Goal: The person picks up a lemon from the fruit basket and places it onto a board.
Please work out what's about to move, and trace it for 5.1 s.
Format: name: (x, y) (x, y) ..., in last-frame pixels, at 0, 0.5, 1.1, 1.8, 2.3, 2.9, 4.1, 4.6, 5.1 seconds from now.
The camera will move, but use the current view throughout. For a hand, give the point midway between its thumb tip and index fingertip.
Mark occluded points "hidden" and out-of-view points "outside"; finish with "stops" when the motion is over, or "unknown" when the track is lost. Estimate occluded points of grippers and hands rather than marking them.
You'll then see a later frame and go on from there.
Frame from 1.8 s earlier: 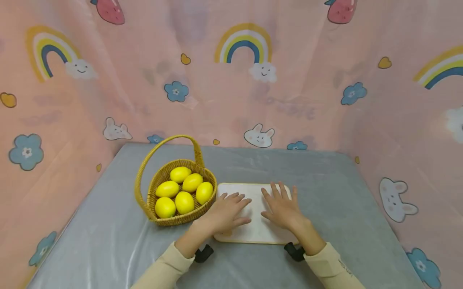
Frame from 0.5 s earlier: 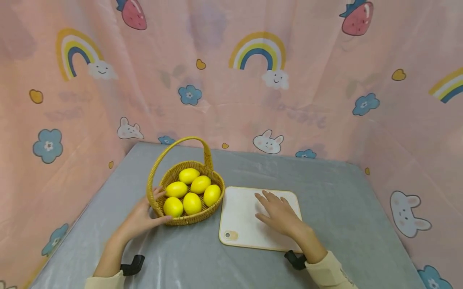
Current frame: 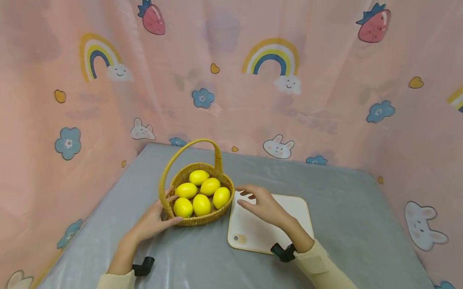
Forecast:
yellow lemon: (221, 197) (221, 197) (221, 197) (217, 200) (217, 200) (216, 200) (242, 192) (284, 202) (291, 208)
right hand: (242, 194) (227, 186) (214, 194) (218, 200) (217, 202) (219, 204) (247, 196) (289, 207) (295, 211)

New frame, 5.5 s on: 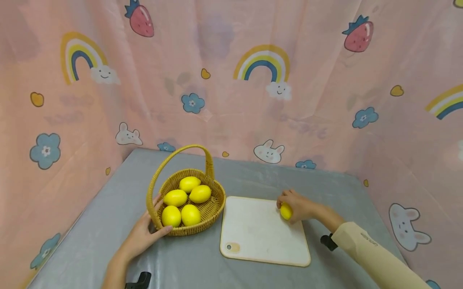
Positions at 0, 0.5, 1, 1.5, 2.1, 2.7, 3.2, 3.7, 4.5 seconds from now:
yellow lemon: (200, 193) (200, 193) (200, 193) (200, 193) (200, 193) (203, 196) (203, 201) (203, 196) (236, 195)
right hand: (290, 215) (285, 213) (250, 187) (196, 181) (187, 186) (196, 193) (200, 199) (201, 194) (238, 196)

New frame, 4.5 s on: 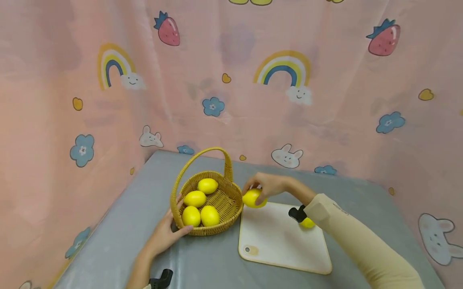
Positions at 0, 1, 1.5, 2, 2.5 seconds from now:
yellow lemon: (254, 198) (285, 213) (286, 211) (285, 208) (282, 203)
right hand: (256, 200) (285, 213) (287, 212) (284, 207) (257, 183)

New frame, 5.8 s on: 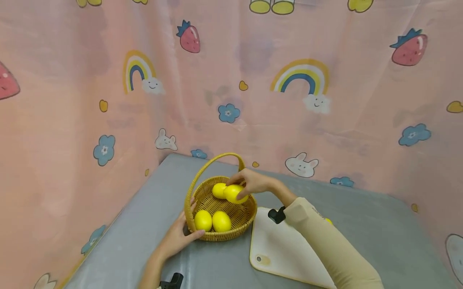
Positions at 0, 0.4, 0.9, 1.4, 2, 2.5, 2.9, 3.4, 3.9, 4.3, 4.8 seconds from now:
yellow lemon: (236, 193) (260, 201) (269, 209) (270, 214) (271, 214) (278, 219) stops
right hand: (237, 191) (262, 199) (271, 208) (272, 213) (269, 213) (264, 197) (230, 206) (222, 217) (224, 217) (225, 222) (226, 222)

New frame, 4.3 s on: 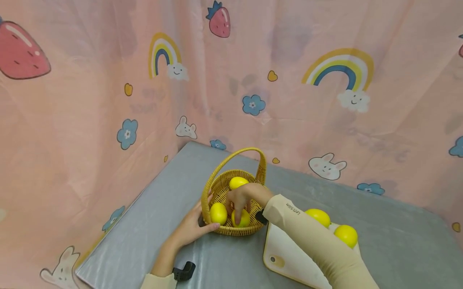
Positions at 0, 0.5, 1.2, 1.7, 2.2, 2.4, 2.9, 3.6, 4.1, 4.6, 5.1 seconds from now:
yellow lemon: (241, 218) (241, 217) (257, 210) (282, 213) (328, 239) (346, 248) (363, 270) (361, 275) (358, 275) (356, 272) (354, 270)
right hand: (240, 220) (241, 220) (255, 210) (284, 214) (330, 238) (348, 246) (365, 265) (365, 271) (364, 269) (363, 269) (364, 250)

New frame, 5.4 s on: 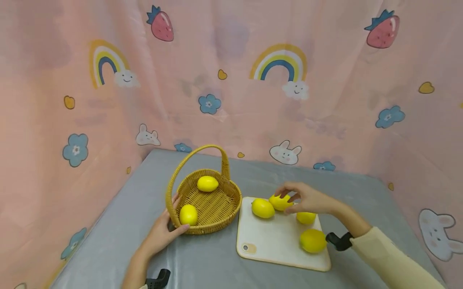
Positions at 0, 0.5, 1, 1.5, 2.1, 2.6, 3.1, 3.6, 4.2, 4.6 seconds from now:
yellow lemon: (208, 184) (208, 184) (208, 184) (206, 184) (203, 188) (199, 183) (210, 183) (262, 205) (284, 228) (284, 228)
right hand: (284, 202) (214, 174) (199, 174) (204, 180) (204, 188) (200, 183) (210, 184) (259, 200) (283, 227) (284, 228)

